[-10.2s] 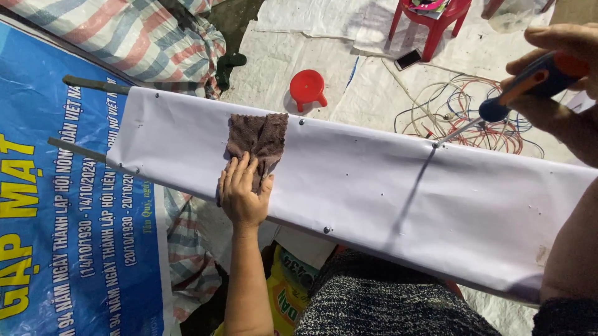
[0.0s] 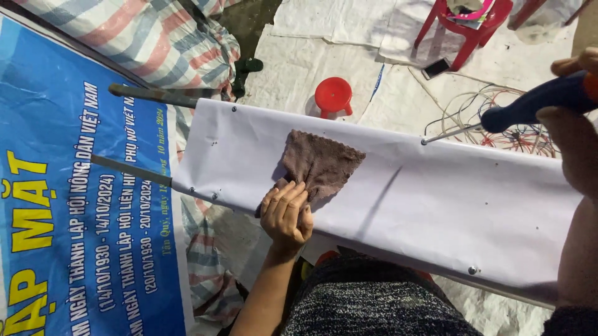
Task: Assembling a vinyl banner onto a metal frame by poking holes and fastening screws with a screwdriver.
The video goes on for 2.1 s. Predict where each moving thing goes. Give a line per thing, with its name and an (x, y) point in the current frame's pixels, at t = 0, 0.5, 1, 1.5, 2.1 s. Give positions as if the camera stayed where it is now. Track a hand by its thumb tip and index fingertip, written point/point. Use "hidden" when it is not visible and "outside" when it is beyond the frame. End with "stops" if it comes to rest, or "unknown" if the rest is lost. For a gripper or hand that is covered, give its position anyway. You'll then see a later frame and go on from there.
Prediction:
blue and orange screwdriver: (519, 113) (507, 111) stops
right hand: (542, 110)/(573, 63) (528, 105)/(553, 64) (524, 108)/(550, 65) (518, 110)/(547, 68) (513, 107)/(541, 63)

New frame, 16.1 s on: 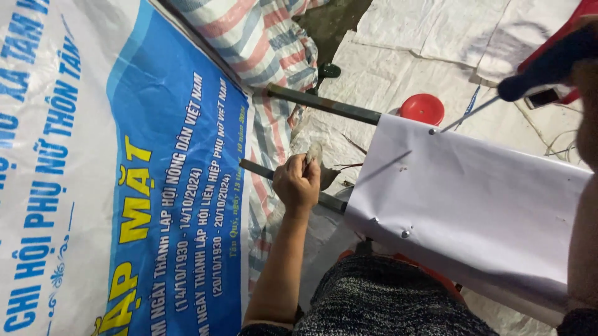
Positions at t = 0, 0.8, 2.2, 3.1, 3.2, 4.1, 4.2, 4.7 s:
blue and orange screwdriver: (525, 79) (503, 78) (495, 86) (488, 91) (486, 93) (501, 96) (502, 94) (505, 103)
right hand: (589, 63)/(575, 72) (547, 69)/(560, 22) (538, 75)/(546, 35) (521, 82)/(531, 49) (513, 85)/(528, 51) (546, 87)/(532, 42) (545, 84)/(536, 40) (500, 85)/(541, 59)

